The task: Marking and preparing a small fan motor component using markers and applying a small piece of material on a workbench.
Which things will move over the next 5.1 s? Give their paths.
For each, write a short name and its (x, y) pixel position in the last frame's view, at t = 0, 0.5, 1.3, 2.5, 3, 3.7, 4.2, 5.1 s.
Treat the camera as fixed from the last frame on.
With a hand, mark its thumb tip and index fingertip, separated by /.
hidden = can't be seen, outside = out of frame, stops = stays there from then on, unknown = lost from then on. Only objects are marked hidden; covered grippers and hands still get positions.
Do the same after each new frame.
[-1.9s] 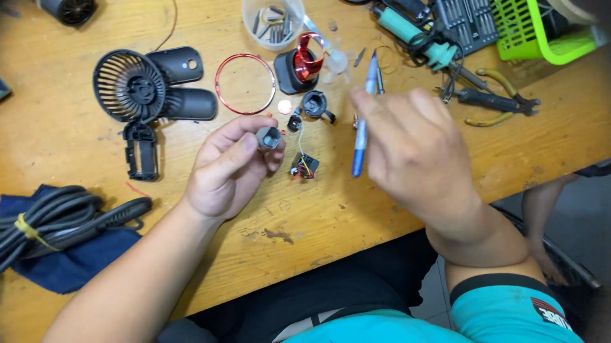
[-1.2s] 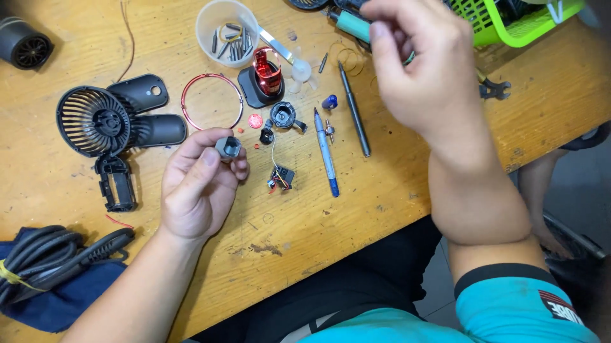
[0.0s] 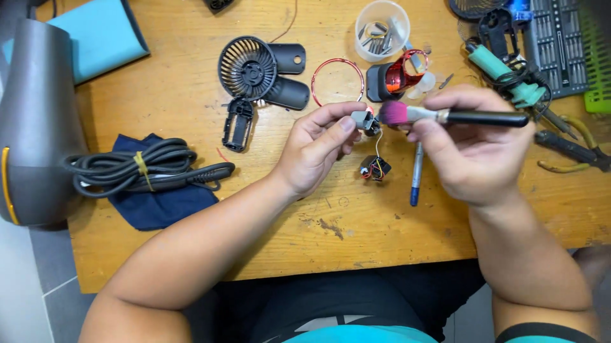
small grey motor casing: (363, 120) (368, 131) (365, 127) (370, 136) (374, 141) (376, 136) (367, 137) (376, 144)
pink-bristled brush with black handle: (453, 116) (439, 129) (408, 160) (423, 156) (430, 151) (427, 168) (451, 155) (457, 139)
left hand: (350, 125)/(362, 108) (361, 136)/(374, 121) (359, 132)/(369, 115) (363, 140)/(373, 123) (368, 144)/(377, 128) (371, 143)/(374, 126) (375, 148)/(370, 105) (371, 154)/(366, 101)
right hand: (418, 120)/(430, 105) (410, 135)/(415, 117) (383, 158)/(398, 137) (393, 160)/(403, 143) (400, 156)/(408, 138) (398, 163)/(405, 155) (421, 152)/(434, 135) (426, 133)/(432, 124)

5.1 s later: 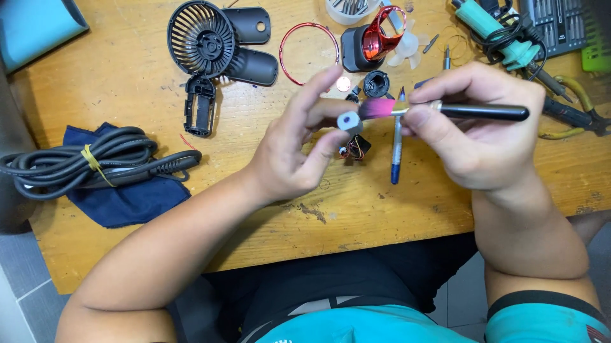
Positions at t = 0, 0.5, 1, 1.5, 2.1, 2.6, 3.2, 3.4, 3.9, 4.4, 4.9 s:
small grey motor casing: (349, 122) (340, 106) (338, 102) (131, 177) (102, 201) (112, 214) (367, 262) (392, 256) hidden hidden hidden
pink-bristled brush with black handle: (443, 111) (387, 154) (548, 69) (518, 46) (512, 61) stops
dark blue cloth: (122, 186) (122, 186) (122, 186) (122, 186) (134, 225) outside (486, 313) (463, 309) (362, 209) (375, 204) (343, 167)
dark grey precision screwdriver: (447, 59) (447, 59) (447, 59) (447, 59) (447, 59) (447, 59) (447, 59) (447, 59) (447, 59) (447, 59) (482, 94)
left hand: (346, 133)/(335, 73) (326, 107)/(345, 89) (324, 108)/(341, 78) (103, 195)/(113, 142) (87, 210)/(47, 176) (95, 221)/(63, 188) (348, 270)/(373, 235) (375, 262)/(396, 231) (331, 215)/(343, 193) (347, 214)/(369, 181) (307, 181)/(335, 164)
right hand: (405, 107)/(412, 96) (355, 160)/(361, 142) (524, 60)/(529, 52) (455, 108)/(432, 81) (160, 229)/(169, 228) outside (564, 337)/(550, 253) (478, 325)/(492, 260) (356, 332)/(361, 285) (464, 275)/(429, 252) (474, 121)/(495, 91)

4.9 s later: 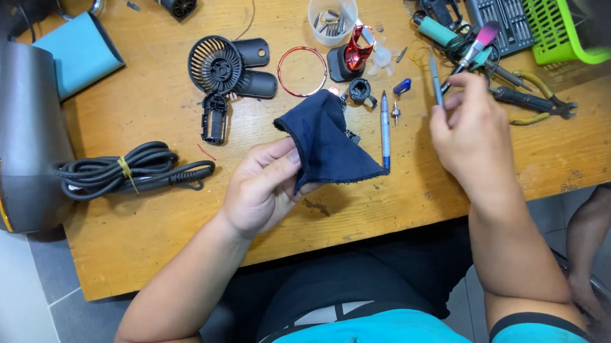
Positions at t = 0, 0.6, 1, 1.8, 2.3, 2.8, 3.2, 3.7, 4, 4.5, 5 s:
small grey motor casing: hidden hidden hidden (315, 146) (315, 149) (327, 162) (326, 161) (317, 163) stops
dark blue cloth: (327, 143) (300, 126) (299, 115) (317, 136) (319, 127) (322, 133) (323, 135) (321, 138) (330, 149) (312, 146) (324, 142)
dark grey precision screwdriver: (436, 84) (396, 129) (399, 141) (404, 141) (417, 152) (407, 120) (417, 164) (413, 164) (407, 135) (396, 121) (413, 184)
left hand: (299, 159)/(321, 145) (301, 148)/(303, 165) (293, 141)/(313, 125) (312, 154)/(310, 133) (314, 155)/(313, 138) (319, 170)/(323, 156) (323, 165)/(325, 151) (316, 172)/(312, 157) (318, 175)/(317, 159) (312, 191)/(333, 178) (317, 172)/(318, 156)
right hand: (438, 110)/(451, 84) (355, 138)/(359, 123) (358, 144)/(363, 131) (361, 148)/(362, 136) (370, 159)/(358, 153) (378, 136)/(377, 137) (364, 162)/(375, 157) (363, 169)/(367, 158) (370, 150)/(374, 146) (370, 141)/(375, 146) (363, 185)/(369, 176)

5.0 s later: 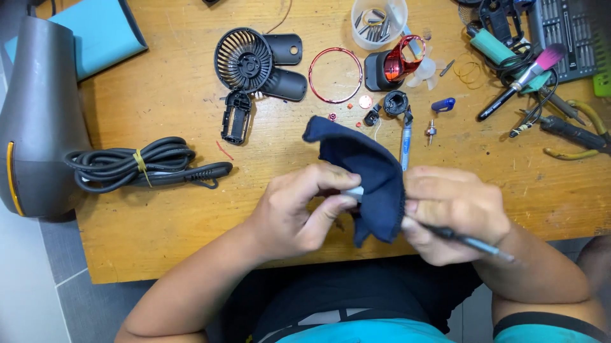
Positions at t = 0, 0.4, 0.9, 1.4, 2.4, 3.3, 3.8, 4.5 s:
small grey motor casing: (353, 193) (353, 206) (353, 204) (334, 200) (296, 191) (335, 166) (358, 121) (345, 105)
blue marker pen: (406, 145) (406, 145) (406, 145) (406, 145) (406, 145) (406, 145) (406, 145) (470, 154)
dark blue cloth: (368, 178) (372, 189) (348, 165) (381, 178) (308, 208) (245, 168) (252, 160) (252, 160)
dark grey precision screwdriver: (463, 240) (456, 172) (446, 203) (464, 167) (529, 187) (485, 148) (488, 139) (488, 139)
left hand: (350, 200)/(353, 182) (349, 218)/(346, 197) (361, 209)/(361, 193) (364, 213)/(381, 181) (295, 190)/(315, 184) (334, 176)/(334, 156) (363, 131)/(357, 110) (336, 106)/(351, 95)
right hand: (401, 224)/(408, 214) (421, 183)/(419, 182) (375, 217)/(401, 194) (412, 177)/(422, 173) (599, 166)/(481, 167) (478, 152)/(499, 149) unknown

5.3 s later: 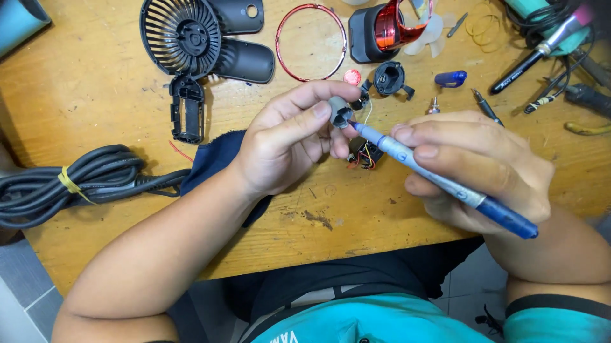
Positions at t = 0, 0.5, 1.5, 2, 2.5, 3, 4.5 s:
small grey motor casing: (339, 112) (343, 119) (347, 121) (347, 122) (350, 123) (350, 123) (333, 122)
blue marker pen: (439, 178) (420, 177) (421, 170) (421, 170) (425, 169) (426, 166) (514, 156)
left hand: (325, 110)/(353, 93) (330, 117)/(358, 106) (337, 120)/(363, 109) (338, 122)/(363, 110) (339, 122)/(364, 110) (340, 121)/(365, 111) (320, 124)/(344, 111)
right hand: (406, 182)/(419, 153) (388, 175)/(396, 154) (386, 170)/(391, 148) (388, 169)/(391, 146) (393, 170)/(393, 145) (393, 167)/(396, 141) (494, 167)/(488, 138)

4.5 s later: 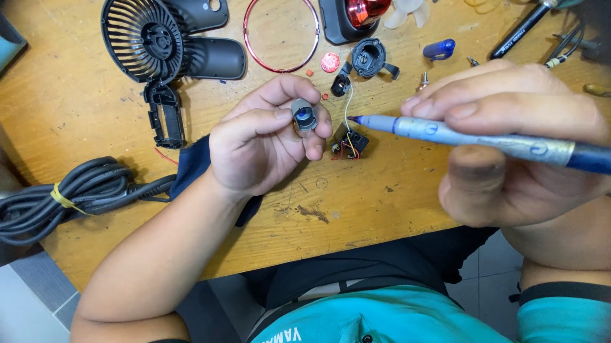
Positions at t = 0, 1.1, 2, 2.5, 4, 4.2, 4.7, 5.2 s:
small grey motor casing: (304, 115) (316, 120) (319, 124) (316, 118) (317, 115) (319, 120) (317, 120) (317, 116)
blue marker pen: (482, 141) (410, 167) (385, 163) (374, 164) (380, 157) (382, 163) (380, 163) (375, 161)
left hand: (290, 118)/(314, 102) (302, 118)/(330, 105) (306, 118)/(339, 108) (303, 116)/(334, 104) (304, 116)/(335, 102) stops
right hand: (463, 155)/(459, 120) (370, 173)/(368, 142) (349, 169)/(349, 142) (344, 167)/(345, 145) (346, 167)/(347, 142) (346, 169)/(345, 144) (347, 169)/(344, 145) (342, 164)/(344, 143)

